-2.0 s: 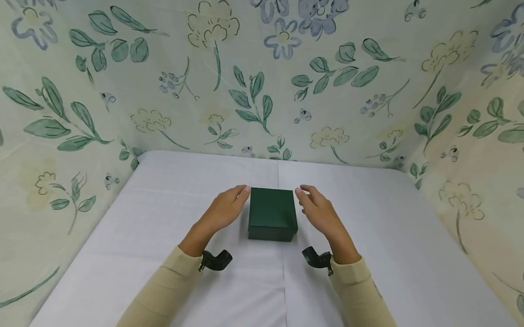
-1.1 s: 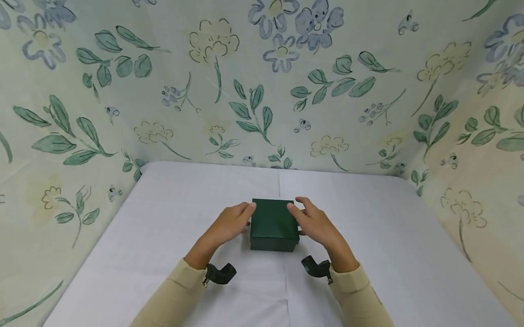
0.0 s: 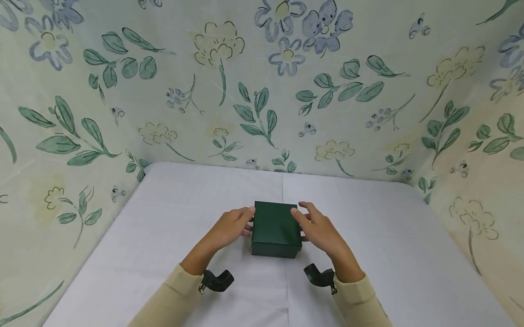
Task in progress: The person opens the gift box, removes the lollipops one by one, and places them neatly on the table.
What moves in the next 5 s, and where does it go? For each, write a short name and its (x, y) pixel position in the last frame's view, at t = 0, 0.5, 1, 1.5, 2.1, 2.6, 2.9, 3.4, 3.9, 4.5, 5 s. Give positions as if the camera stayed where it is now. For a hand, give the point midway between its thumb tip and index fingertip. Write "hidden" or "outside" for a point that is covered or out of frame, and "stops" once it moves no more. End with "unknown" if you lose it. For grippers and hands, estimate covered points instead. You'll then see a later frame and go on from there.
dark green gift box lid: (276, 224) (278, 220) (273, 211) (263, 206) (236, 203) (214, 208) (207, 210) (195, 217) stops
left hand: (258, 209) (259, 205) (254, 200) (244, 190) (214, 198) (195, 211) (184, 213) (172, 221) (176, 220) (216, 214) (251, 216)
right hand: (299, 207) (302, 203) (301, 199) (297, 197) (265, 198) (241, 206) (229, 212) (215, 225) (216, 233) (278, 208) (274, 219)

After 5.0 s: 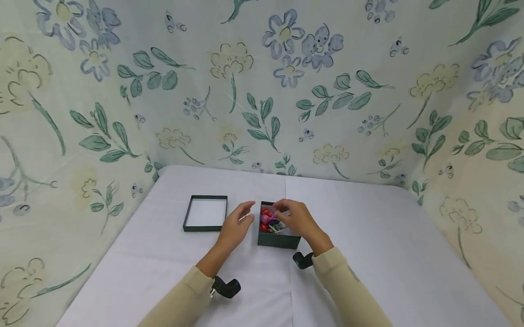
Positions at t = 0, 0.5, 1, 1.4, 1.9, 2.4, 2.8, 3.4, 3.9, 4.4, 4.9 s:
pink lollipop: (268, 217) (268, 217) (265, 216) (266, 216) (271, 216) (284, 204) (293, 206) (310, 213) (313, 214) (308, 214) (305, 213)
left hand: (257, 208) (263, 216) (263, 218) stops
right hand: (278, 211) (271, 216) (266, 218) (267, 219) (272, 218) (285, 205) (295, 207) (313, 212) (315, 215) (311, 216) (310, 214)

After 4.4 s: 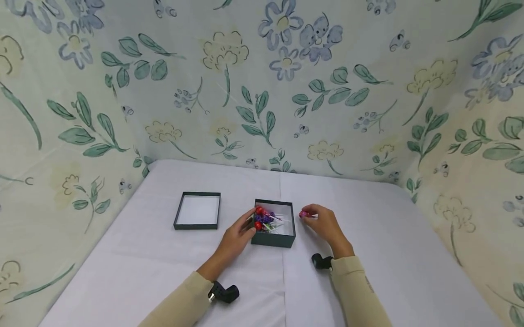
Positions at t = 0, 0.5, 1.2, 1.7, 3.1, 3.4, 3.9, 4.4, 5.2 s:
right hand: (307, 215) (305, 213) (311, 215) (308, 209) (289, 208) (285, 210) (272, 210) (264, 211) (262, 213)

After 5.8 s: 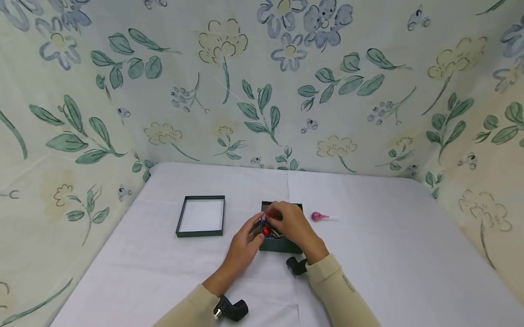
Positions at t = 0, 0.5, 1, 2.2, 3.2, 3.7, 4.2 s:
red lollipop: (269, 215) (274, 212) (279, 213) (321, 213) (318, 222) stops
right hand: (271, 218) (273, 214) (280, 214) (324, 214) (322, 224) stops

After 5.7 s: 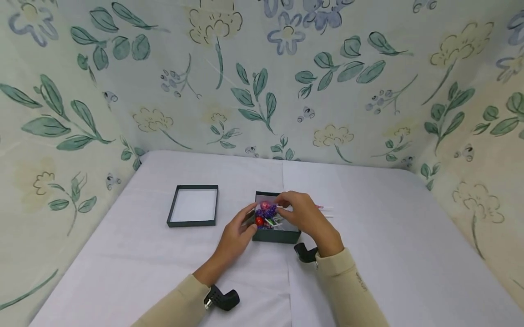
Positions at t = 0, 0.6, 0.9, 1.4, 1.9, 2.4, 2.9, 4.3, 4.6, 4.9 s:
purple lollipop: (268, 213) (268, 213) (265, 212) (267, 211) (270, 204) (275, 197) (282, 194) (312, 214) (316, 216) (316, 219)
right hand: (279, 208) (271, 214) (270, 214) (271, 213) (271, 206) (276, 199) (285, 196) (315, 217) (318, 220) (318, 222)

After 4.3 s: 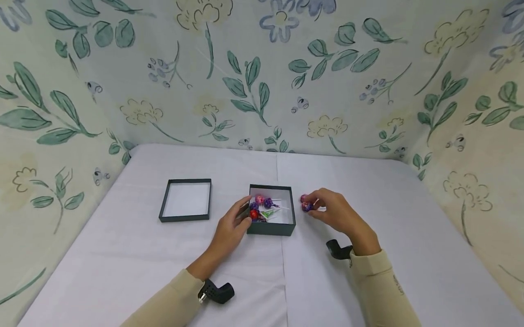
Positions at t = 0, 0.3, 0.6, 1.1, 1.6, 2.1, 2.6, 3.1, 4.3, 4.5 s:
right hand: (310, 209) (313, 212) (313, 214) (312, 217) (313, 216) (314, 215) (313, 214) (309, 211) (278, 199) (274, 199)

